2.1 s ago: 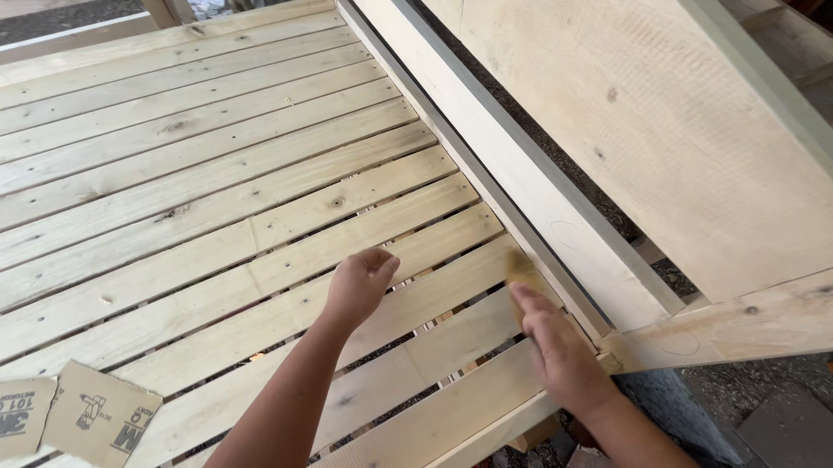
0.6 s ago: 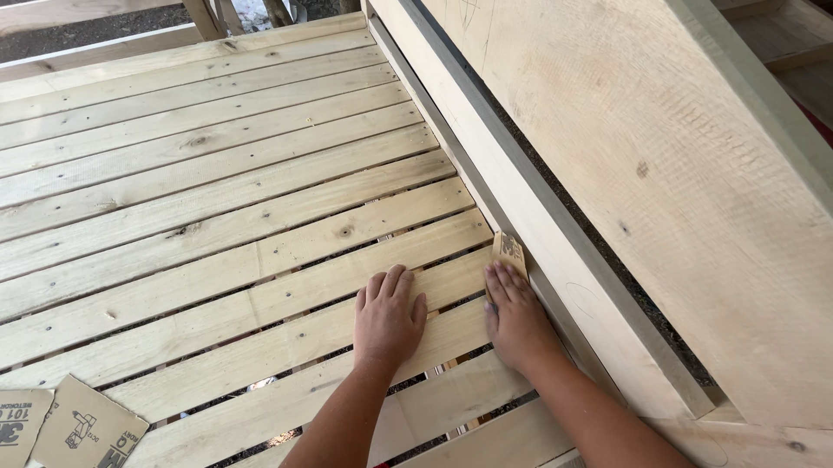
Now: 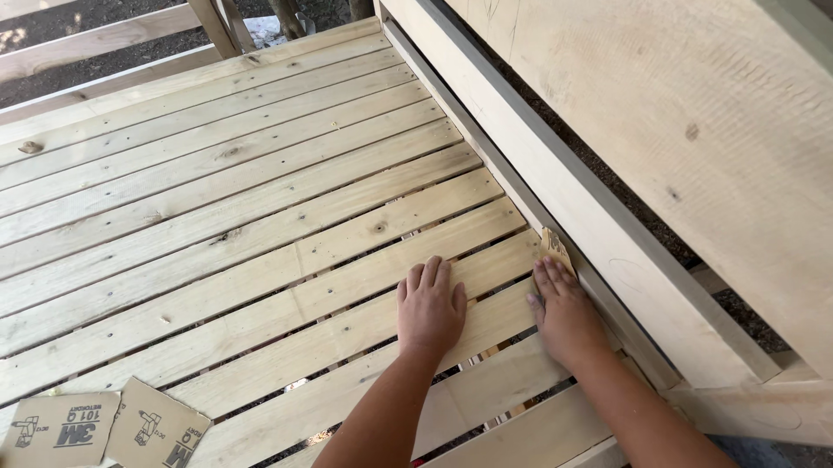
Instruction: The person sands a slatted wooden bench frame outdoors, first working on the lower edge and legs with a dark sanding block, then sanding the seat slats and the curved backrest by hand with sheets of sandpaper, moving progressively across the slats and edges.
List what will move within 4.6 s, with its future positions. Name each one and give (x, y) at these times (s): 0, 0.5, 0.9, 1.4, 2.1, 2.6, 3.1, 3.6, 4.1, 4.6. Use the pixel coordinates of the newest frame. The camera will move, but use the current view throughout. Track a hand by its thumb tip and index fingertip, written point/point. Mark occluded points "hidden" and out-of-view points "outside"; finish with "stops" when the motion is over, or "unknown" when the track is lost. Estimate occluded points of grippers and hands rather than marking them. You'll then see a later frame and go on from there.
folded tan sandpaper piece: (556, 254) (591, 295) (634, 341) (601, 333) (595, 337) (534, 257) (531, 256) (519, 247) (520, 239) (511, 231)
left hand: (461, 285)/(444, 262) (470, 288)/(454, 261) (473, 290)/(456, 261) (464, 292)/(447, 264) (463, 295)/(446, 266) (462, 298)/(443, 271) (437, 289)/(432, 272) (432, 275)/(396, 247) (437, 276)/(403, 246) (438, 276)/(405, 244)
right hand: (534, 297)/(541, 265) (554, 327)/(563, 299) (605, 362)/(619, 329) (577, 379)/(594, 345) (577, 387)/(588, 342) (526, 300)/(532, 264) (521, 295)/(529, 263) (499, 287)/(510, 255) (509, 279)/(517, 247) (496, 268)/(510, 237)

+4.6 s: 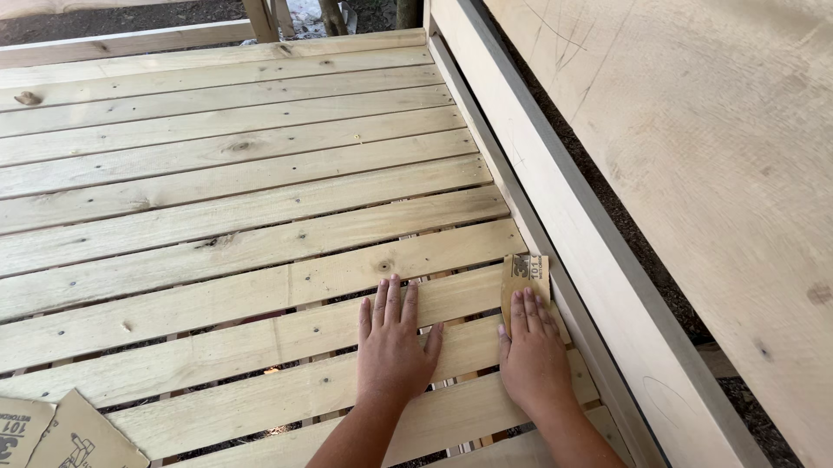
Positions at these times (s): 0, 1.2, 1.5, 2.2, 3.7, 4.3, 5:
folded tan sandpaper piece: (525, 285) (509, 250) (509, 230) (519, 231) (415, 224) (418, 225) (335, 254)
left hand: (439, 324)/(409, 280) (440, 323)/(409, 282) (441, 325)/(409, 283) (350, 333)/(309, 292) (266, 334)/(217, 312) (269, 332)/(219, 311) (272, 330)/(222, 309)
right hand: (501, 322)/(521, 290) (490, 287)/(505, 260) (496, 259)/(507, 233) (510, 268)/(518, 238) (400, 265)/(400, 233) (404, 266)/(401, 231) (320, 302)/(325, 261)

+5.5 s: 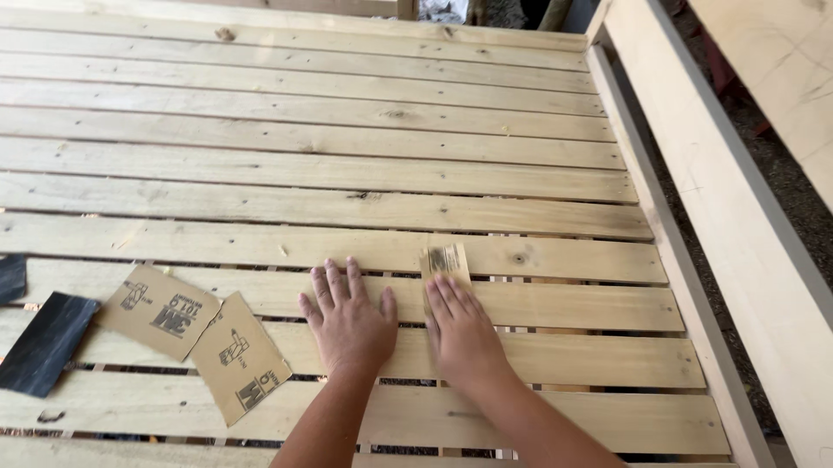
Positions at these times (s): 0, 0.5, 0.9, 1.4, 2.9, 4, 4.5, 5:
folded tan sandpaper piece: (445, 270) (432, 264) (354, 253) (440, 248) (503, 276) (408, 293) (563, 295) (407, 287)
left hand: (386, 293)/(347, 262) (457, 311)/(475, 277) (391, 254)/(383, 247) (468, 275)/(479, 256) (523, 321)/(538, 301) (426, 340)/(447, 313) (576, 345)/(595, 328) (413, 330)/(436, 314)
right hand: (429, 320)/(433, 282) (463, 317)/(457, 298) (578, 301)/(615, 282) (588, 311)/(613, 284) (608, 354)/(659, 324) (604, 357)/(665, 328) (617, 360)/(681, 329) (609, 394)/(667, 379)

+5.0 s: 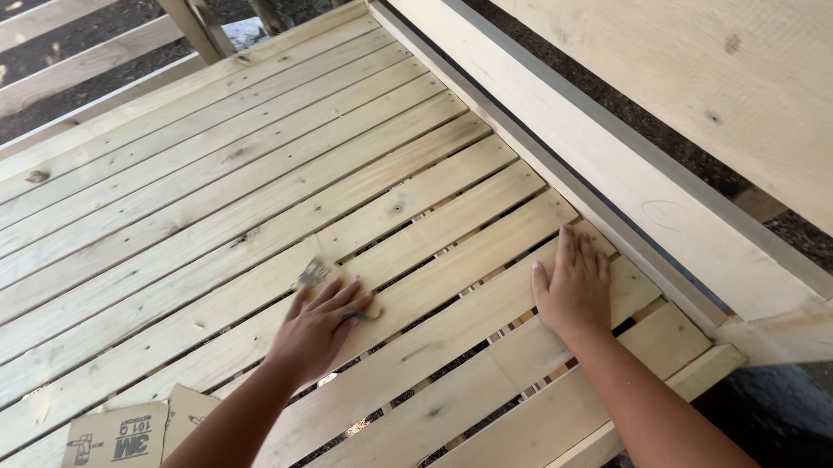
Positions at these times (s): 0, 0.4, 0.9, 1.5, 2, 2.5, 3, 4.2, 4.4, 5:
folded tan sandpaper piece: (331, 287) (486, 196) (312, 303) (464, 209) (393, 249) (398, 244) (459, 206) (500, 209) (354, 309) (491, 232)
left hand: (356, 318)/(371, 293) (515, 226)/(525, 208) (332, 337)/(352, 306) (489, 241)/(499, 224) (412, 288)/(426, 265) (419, 281)/(433, 262) (483, 242)/(496, 223) (522, 245)/(535, 226) (371, 351)/(395, 324) (517, 272)/(534, 251)

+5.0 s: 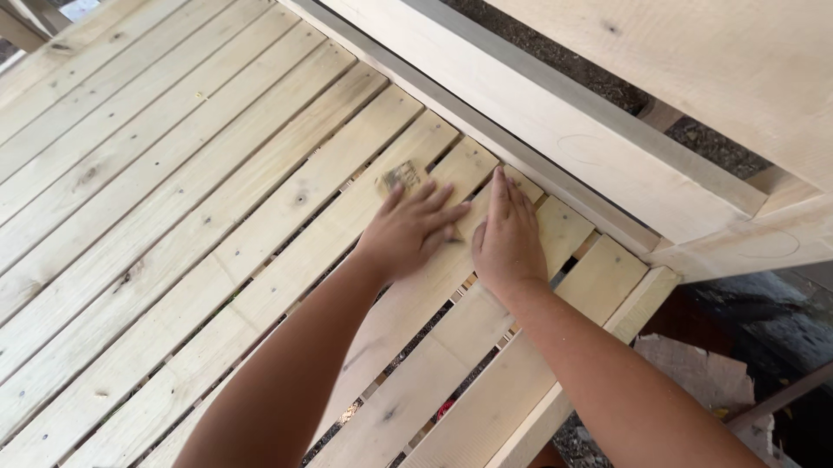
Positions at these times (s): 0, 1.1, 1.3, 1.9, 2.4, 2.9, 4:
folded tan sandpaper piece: (415, 194) (438, 172) (336, 282) (414, 188) (361, 228) (332, 306) (384, 353)
left hand: (451, 231)/(465, 204) (465, 218)/(476, 189) (358, 336)/(371, 296) (441, 226)/(448, 203) (396, 271)/(400, 240) (356, 363)/(376, 325) (401, 414)/(424, 375)
right hand: (488, 218)/(502, 170) (494, 218)/(518, 166) (493, 214)/(515, 162) (496, 218)/(521, 162) (496, 216)/(522, 158) (496, 206)/(520, 159) (562, 242)/(581, 200)

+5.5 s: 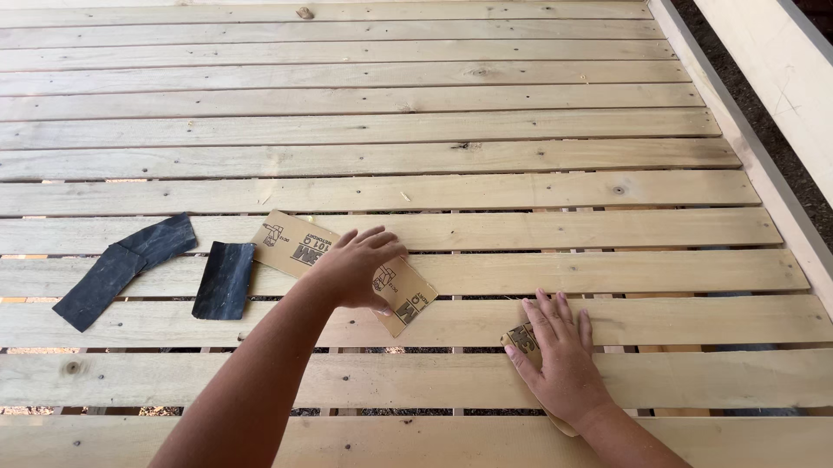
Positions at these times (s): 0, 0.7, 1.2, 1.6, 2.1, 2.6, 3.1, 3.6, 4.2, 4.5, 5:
folded tan sandpaper piece: (540, 371) (533, 356) (456, 365) (527, 384) (608, 418) (298, 405) (479, 376) (415, 405) (267, 424) (492, 426) (346, 412)
tan sandpaper sheet printed 3M 101Q: (297, 247) (222, 222) stops
tan sandpaper sheet with cut-off logo: (394, 289) (196, 248) (188, 261) stops
left hand: (385, 318)/(406, 249) (198, 248)/(145, 225) (451, 379)/(502, 347) (531, 411)/(568, 392) (638, 456)/(655, 450) (335, 425)/(349, 385) (509, 404)/(526, 384) (439, 431)/(457, 419) (308, 434)/(312, 420) (511, 443)/(525, 427) (366, 423)/(364, 418)
right hand: (510, 347)/(529, 299) (537, 310)/(530, 299) (551, 322)/(550, 311) (679, 379)/(677, 363) (724, 395)/(731, 379) (609, 366)/(613, 348) (622, 380)/(628, 363) (615, 375)/(622, 358) (614, 371)/(620, 355) (616, 370)/(620, 354) (620, 364)/(624, 348)

